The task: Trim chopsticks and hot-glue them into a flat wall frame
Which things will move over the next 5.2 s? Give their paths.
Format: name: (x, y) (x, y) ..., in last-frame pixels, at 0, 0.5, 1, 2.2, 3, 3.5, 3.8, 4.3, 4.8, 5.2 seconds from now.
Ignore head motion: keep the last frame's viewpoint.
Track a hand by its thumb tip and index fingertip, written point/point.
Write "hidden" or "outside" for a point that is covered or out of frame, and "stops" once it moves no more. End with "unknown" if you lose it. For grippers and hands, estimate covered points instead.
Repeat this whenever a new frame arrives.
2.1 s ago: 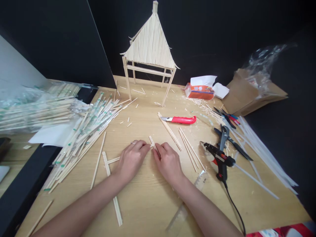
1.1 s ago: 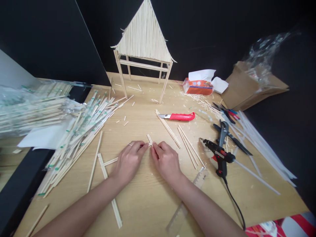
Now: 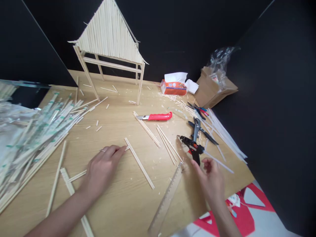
black hot glue gun: (193, 147) (186, 146) (151, 150) (146, 151) stops
right hand: (193, 161)/(200, 161) (178, 152)/(177, 151) (146, 157)/(148, 163) (140, 159)/(139, 152) (139, 159)/(138, 152) stops

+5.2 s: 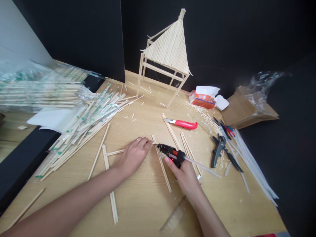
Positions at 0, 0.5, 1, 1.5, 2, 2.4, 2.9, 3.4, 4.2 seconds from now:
black hot glue gun: (173, 154) (174, 152) (173, 153) (174, 153) (174, 153) (173, 154) (181, 153) (169, 157) (169, 156)
right hand: (168, 159)/(165, 153) (168, 157)/(166, 152) (167, 158)/(165, 152) (168, 157)/(167, 153) (168, 158)/(166, 152) (168, 159)/(166, 152) (169, 161)/(174, 155) (164, 164)/(168, 156) (164, 164)/(168, 158)

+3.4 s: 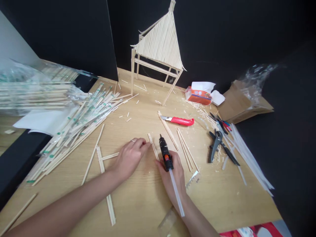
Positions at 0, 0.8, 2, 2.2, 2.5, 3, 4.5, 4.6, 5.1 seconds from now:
black hot glue gun: (165, 154) (166, 154) (179, 154) (179, 152) (179, 152) (134, 154) (118, 152) stops
H-shaped chopstick frame: (116, 155) (117, 155) (127, 152) (126, 153) (123, 154) (113, 157) (109, 158) stops
left hand: (141, 148)/(149, 144) (144, 148)/(150, 144) (120, 172)/(119, 173) (104, 174)/(95, 176) (100, 176)/(97, 179) (101, 177)/(95, 172) (101, 178)/(103, 167) stops
right hand: (161, 161)/(164, 154) (161, 162)/(165, 155) (175, 162)/(186, 150) (173, 164)/(179, 157) (171, 160)/(175, 154) (128, 162)/(131, 155) (123, 156)/(119, 154) stops

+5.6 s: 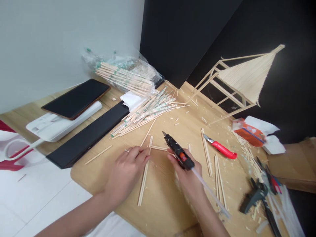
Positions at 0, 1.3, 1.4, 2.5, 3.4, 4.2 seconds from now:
black hot glue gun: (180, 153) (169, 171) (169, 172) (166, 148) (165, 163) (165, 161)
H-shaped chopstick frame: (162, 149) (173, 152) (173, 152) (158, 149) (169, 151) (169, 152)
left hand: (147, 157)/(149, 150) (155, 149)/(157, 149) (155, 150)/(158, 149) (145, 160)/(141, 163) (143, 163)/(144, 156) (142, 164)/(143, 156)
right hand: (172, 156)/(172, 152) (163, 176)/(163, 175) (163, 176)/(163, 176) (168, 153)/(164, 152) (157, 168)/(156, 162) (157, 165)/(157, 159)

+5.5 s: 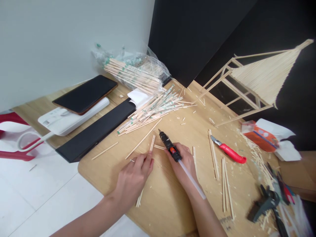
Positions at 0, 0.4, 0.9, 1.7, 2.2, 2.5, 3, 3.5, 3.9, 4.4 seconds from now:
black hot glue gun: (170, 147) (170, 147) (169, 147) (177, 147) (243, 184) (221, 173) (207, 166) (209, 160) (212, 152) (213, 149)
H-shaped chopstick frame: (161, 148) (161, 149) (161, 148) (166, 149) (173, 151) (176, 153) (175, 152) (179, 147) (185, 138) (185, 136)
left hand: (150, 162)/(151, 153) (151, 162)/(152, 152) (151, 162)/(151, 153) (151, 162)/(151, 154) (152, 162)/(147, 155) (159, 159)/(153, 153) (160, 162)/(153, 148) (160, 152)/(159, 140) (166, 140)/(168, 130) (166, 137)/(170, 128)
right hand: (174, 153)/(169, 149) (172, 154)/(169, 149) (173, 154)/(168, 150) (172, 153)/(173, 149) (226, 181)/(227, 177) (208, 174)/(210, 170) (203, 173)/(203, 169) (204, 167)/(205, 165) (205, 156)/(208, 154) (205, 154)/(208, 152)

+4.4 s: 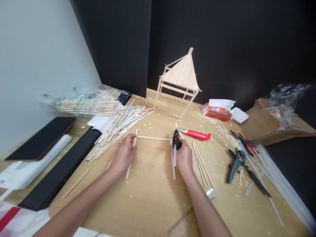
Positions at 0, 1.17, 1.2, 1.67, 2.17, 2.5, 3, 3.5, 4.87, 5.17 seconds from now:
black hot glue gun: (176, 139) (254, 194) (257, 196) (237, 190) (232, 168) (235, 165) (239, 172) stops
clear plastic ruler: (189, 217) (189, 217) (189, 217) (189, 217) (212, 207) (213, 204) (198, 215) (194, 231) (178, 224) (178, 224)
paired trimmed chopsticks: (180, 134) (187, 139) (186, 138) (189, 147) (190, 160) (190, 160) (190, 160) (190, 160) (192, 148) (191, 155)
bunch of loose trimmed chopsticks: (201, 165) (201, 165) (201, 165) (201, 165) (201, 165) (201, 165) (201, 165) (199, 155) (220, 172) (222, 212)
left hand: (135, 145)/(136, 137) (194, 163)/(194, 159) (195, 161)/(194, 157) (195, 172)/(195, 169) (193, 199)/(197, 194) (193, 217)/(208, 212) (194, 234)/(201, 228) (182, 222)/(190, 216) (183, 161)/(186, 162) (185, 168)/(188, 168)
right hand: (173, 145)/(176, 143) (243, 189)/(239, 189) (245, 190)/(241, 191) (228, 186)/(228, 187) (224, 166)/(223, 164) (230, 166)/(228, 163) (243, 190)/(256, 192) (202, 163)/(201, 156) (219, 179)/(212, 175) (214, 172)/(207, 171)

